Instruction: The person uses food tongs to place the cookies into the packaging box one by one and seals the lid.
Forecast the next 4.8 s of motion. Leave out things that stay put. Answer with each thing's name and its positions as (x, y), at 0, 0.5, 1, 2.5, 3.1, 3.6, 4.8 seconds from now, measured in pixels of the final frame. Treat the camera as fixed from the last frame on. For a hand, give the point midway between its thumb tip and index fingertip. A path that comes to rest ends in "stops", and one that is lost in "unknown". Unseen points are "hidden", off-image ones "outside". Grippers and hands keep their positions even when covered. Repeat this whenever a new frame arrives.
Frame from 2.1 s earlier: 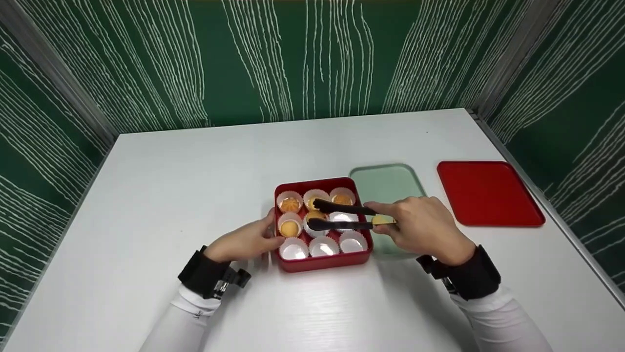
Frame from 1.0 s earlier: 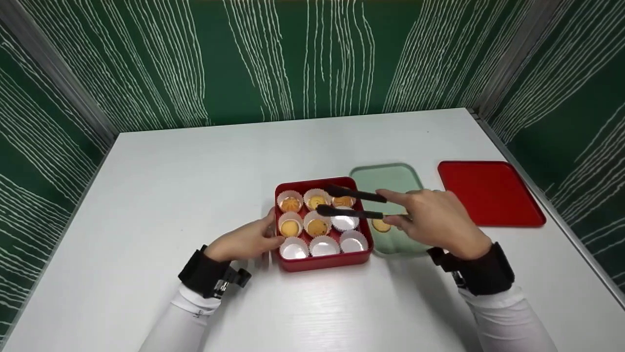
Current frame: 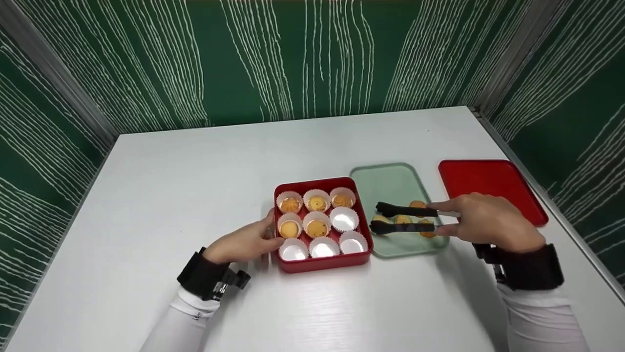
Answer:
black food tongs: (416, 219) (417, 215) (417, 199) (383, 212) stops
pale smooth cookie: (380, 221) (380, 218) (381, 196) (345, 212) (344, 213) (344, 213) (341, 224)
right hand: (445, 218) (446, 215) (447, 201) (411, 213) stops

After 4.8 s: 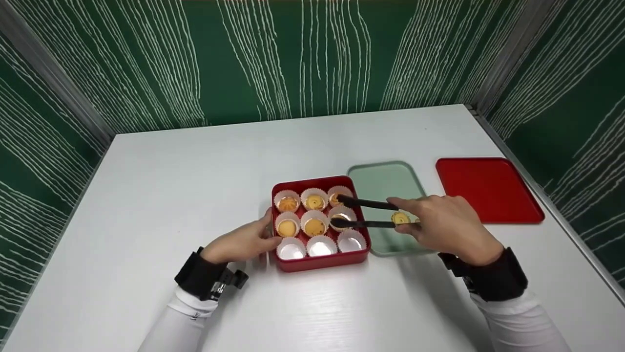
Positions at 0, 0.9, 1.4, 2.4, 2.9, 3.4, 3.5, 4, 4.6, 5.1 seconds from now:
black food tongs: (379, 214) (446, 214) (443, 226) (436, 220) (413, 193) (416, 189) (417, 190) (409, 190) (412, 190) (415, 193)
yellow swirl cookie: (400, 219) (400, 219) (400, 219) (397, 212) (379, 192) stops
right hand: (407, 214) (476, 219) (474, 231) (466, 223) (441, 196) (443, 192) (443, 193) (437, 194) (440, 194) (442, 196)

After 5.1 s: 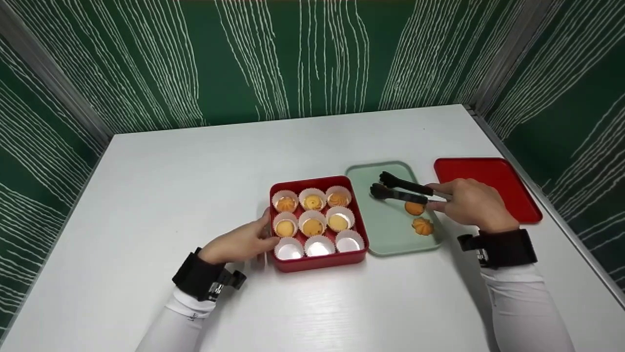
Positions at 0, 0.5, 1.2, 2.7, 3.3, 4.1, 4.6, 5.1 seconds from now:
black food tongs: (413, 193) (416, 192) (398, 191) (324, 240) (416, 195) (451, 207) (442, 203) (447, 204)
yellow swirl cookie: (379, 190) (382, 190) (356, 186) (289, 252) stops
right hand: (440, 196) (444, 193) (427, 193) (351, 233) (445, 198) (480, 210) (469, 207) (473, 209)

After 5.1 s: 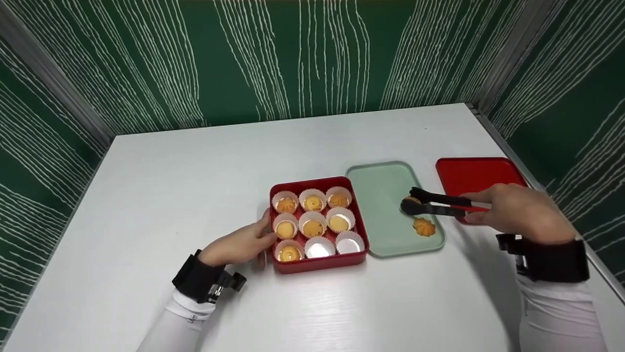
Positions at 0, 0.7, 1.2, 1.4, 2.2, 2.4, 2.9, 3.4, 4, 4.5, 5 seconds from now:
black food tongs: (448, 205) (435, 196) (389, 210) (368, 222) (357, 239) (357, 239) (380, 216) (446, 216) (468, 228) (465, 225) (461, 220)
round orange-brown cookie: (411, 204) (392, 192) (346, 212) (325, 226) (318, 246) stops
orange flower-shaped cookie: (424, 227) (424, 227) (424, 227) (424, 227) (424, 227) (424, 227) (424, 227) (424, 227) (424, 227) (419, 222) (414, 217)
right hand: (475, 210) (464, 196) (422, 210) (398, 219) (383, 235) (384, 236) (411, 215) (476, 215) (499, 231) (496, 227) (490, 220)

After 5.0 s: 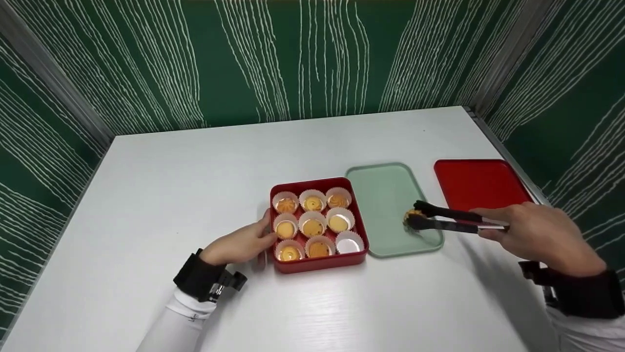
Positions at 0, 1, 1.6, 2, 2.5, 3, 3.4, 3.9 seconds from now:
black food tongs: (459, 221) (379, 218) (366, 223) (370, 205) (410, 150) (440, 148) (449, 156) (438, 173)
orange flower-shaped cookie: (413, 217) (349, 229) (348, 241) (347, 247) stops
right hand: (487, 221) (420, 220) (407, 224) (411, 210) (447, 164) (462, 164) (467, 169) (453, 187)

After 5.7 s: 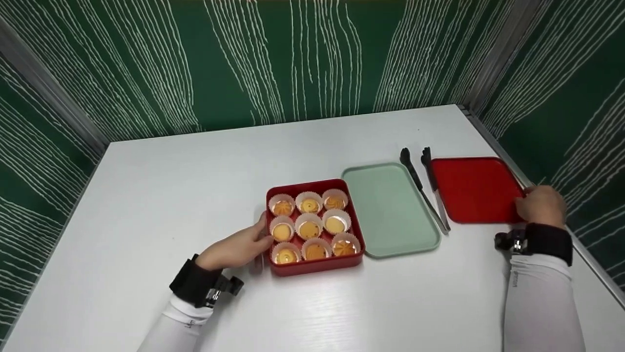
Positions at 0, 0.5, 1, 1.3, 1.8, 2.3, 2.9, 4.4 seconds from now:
red square box lid: hidden hidden (483, 156) (413, 157) (329, 186) (323, 178) (322, 193) (313, 220)
left hand: (285, 221) (284, 220) (285, 220) (278, 205) (309, 202) (298, 200) (286, 185) (290, 206)

